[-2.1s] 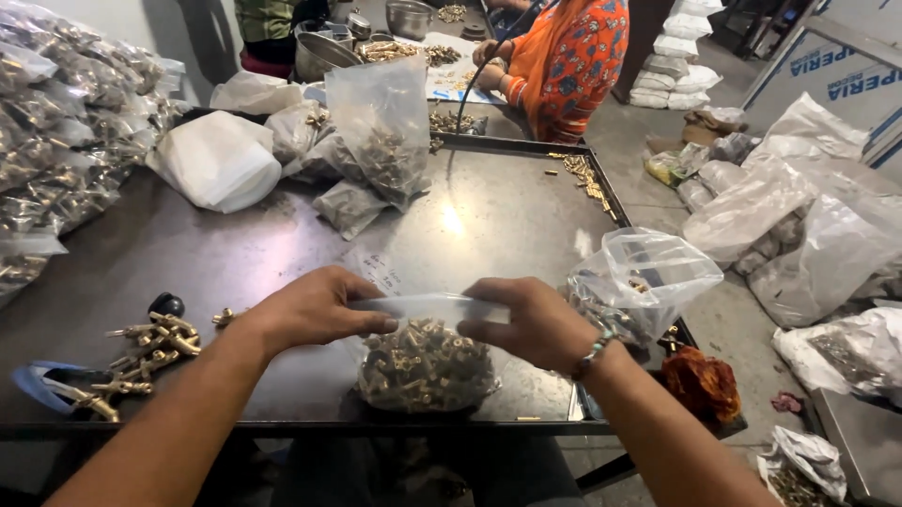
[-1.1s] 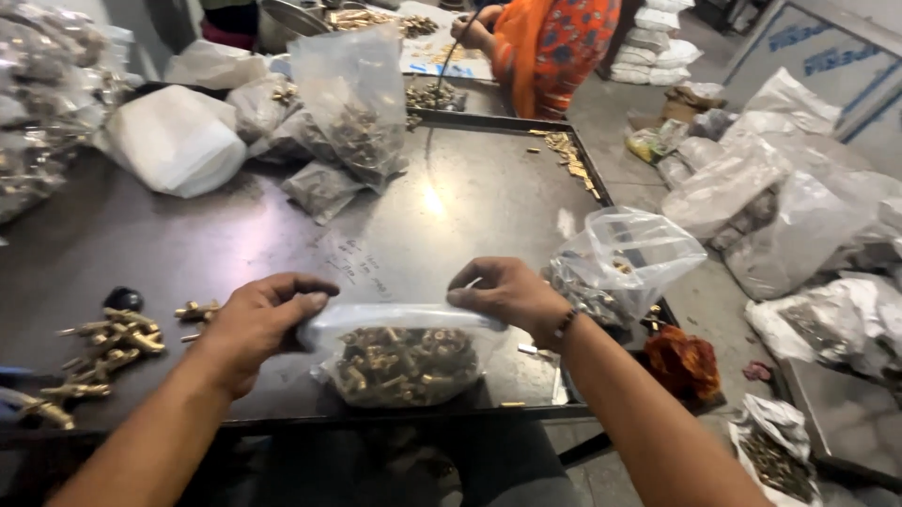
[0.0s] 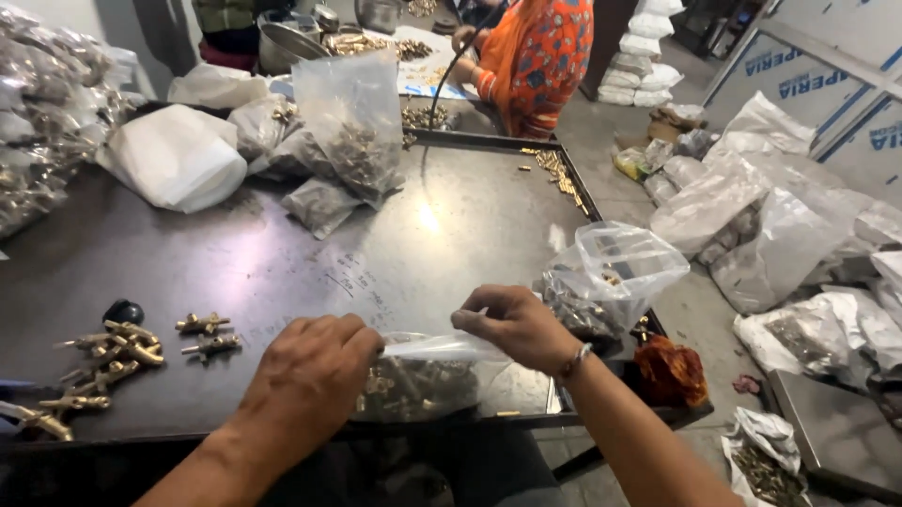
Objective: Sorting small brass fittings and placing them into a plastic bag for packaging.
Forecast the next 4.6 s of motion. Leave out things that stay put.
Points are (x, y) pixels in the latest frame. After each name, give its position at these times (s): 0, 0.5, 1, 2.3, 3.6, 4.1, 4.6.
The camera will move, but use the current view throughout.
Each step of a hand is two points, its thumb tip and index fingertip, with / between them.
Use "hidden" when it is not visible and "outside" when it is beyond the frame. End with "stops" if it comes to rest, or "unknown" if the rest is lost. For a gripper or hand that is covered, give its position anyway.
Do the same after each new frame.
clear plastic bag of brass fittings: (416, 377) (385, 387) (386, 387) (399, 380) (424, 367) (430, 365) (419, 370)
left hand: (359, 365)/(367, 356) (356, 366)/(363, 358) (341, 377)/(342, 357) (344, 364)/(341, 352) (390, 358)/(385, 346) (391, 357)/(387, 345) (379, 361)/(369, 339)
right hand: (456, 325)/(459, 331) (390, 368)/(395, 356) (376, 376)/(380, 361) (464, 365)/(463, 348) (585, 359)/(588, 351) (587, 358)/(600, 351) (519, 337)/(529, 306)

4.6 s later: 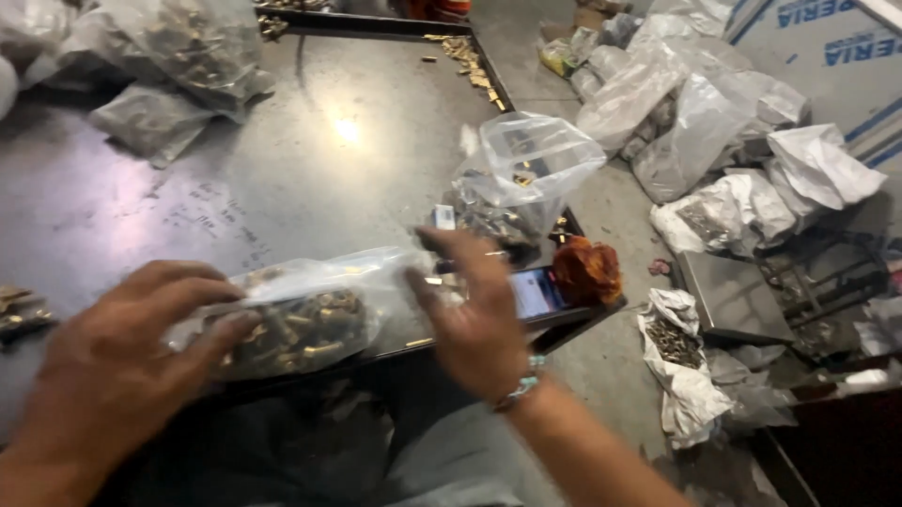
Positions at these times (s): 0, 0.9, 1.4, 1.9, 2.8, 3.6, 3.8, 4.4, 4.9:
clear plastic bag of brass fittings: (299, 321) (277, 320) (271, 274) (280, 280) (273, 301) (277, 246) (302, 314) (268, 298) (273, 319)
left hand: (241, 319)/(228, 294) (110, 322)/(139, 313) unknown
right hand: (405, 271)/(419, 233) (389, 255)/(397, 233) (391, 243)/(373, 246) (379, 227)/(382, 215) (401, 246)/(384, 244) (389, 148)/(363, 174) (408, 293)/(400, 313) (432, 204)/(401, 228) (403, 232)/(366, 234)

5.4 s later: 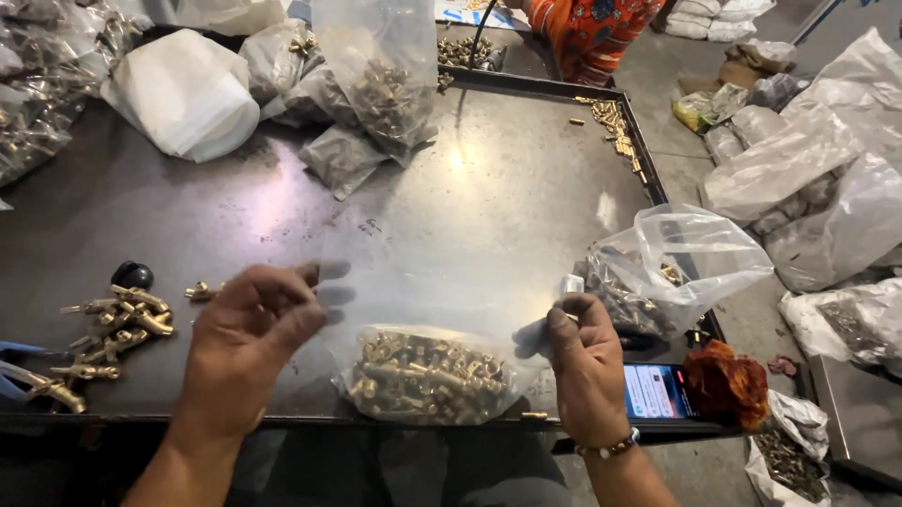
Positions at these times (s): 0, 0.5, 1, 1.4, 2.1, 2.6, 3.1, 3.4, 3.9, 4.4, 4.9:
clear plastic bag of brass fittings: (428, 363) (425, 364) (426, 361) (425, 361) (423, 365) (428, 364) (427, 373) (429, 375) (413, 385) (382, 379) (388, 377)
left hand: (314, 311)/(311, 300) (358, 346)/(370, 285) (364, 321)/(358, 297) (368, 323)/(361, 314) (379, 343)/(390, 311) (371, 315)/(371, 322) (357, 309)/(356, 285) (396, 357)/(406, 331) (379, 346)/(384, 347) (14, 378)/(61, 321) (4, 394)/(22, 339)
right hand: (558, 315)/(550, 307) (518, 355)/(517, 287) (515, 341)/(511, 310) (515, 332)/(512, 299) (510, 345)/(501, 308) (479, 313)/(494, 321) (481, 332)/(483, 331) (481, 332)/(481, 331) (422, 368)/(421, 343) (401, 354)/(399, 343) (406, 355)/(406, 344)

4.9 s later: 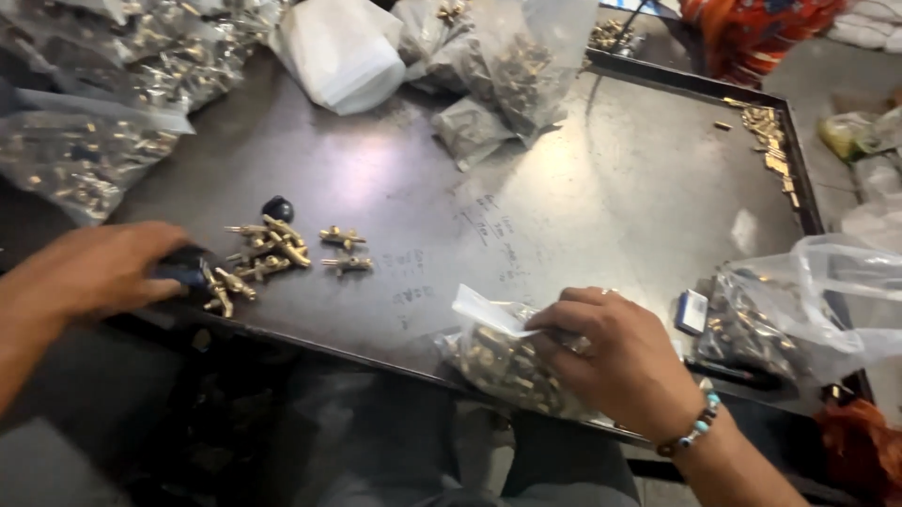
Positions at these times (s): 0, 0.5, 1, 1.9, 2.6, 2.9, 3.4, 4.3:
clear plastic bag of brass fittings: (514, 359) (520, 362) (547, 369) (573, 372) (589, 370) (593, 370) (596, 372) (543, 351)
blue stapler: (179, 272) (411, 335) (503, 353) (550, 366) (588, 365) (620, 377) (634, 381) (473, 263)
left hand: (172, 291)/(188, 248) (417, 363)/(444, 284) (481, 357)/(492, 326) (526, 383)/(532, 338) (564, 381)/(567, 341) (589, 389)/(597, 351) (606, 393)/(603, 357) (455, 317)/(486, 249)
right hand: (537, 342)/(537, 331) (540, 341)/(544, 337) (549, 342)/(558, 341) (612, 369)/(616, 356) (663, 398)/(662, 358) (660, 384)/(661, 370) (674, 396)/(679, 374) (579, 419)/(591, 352)

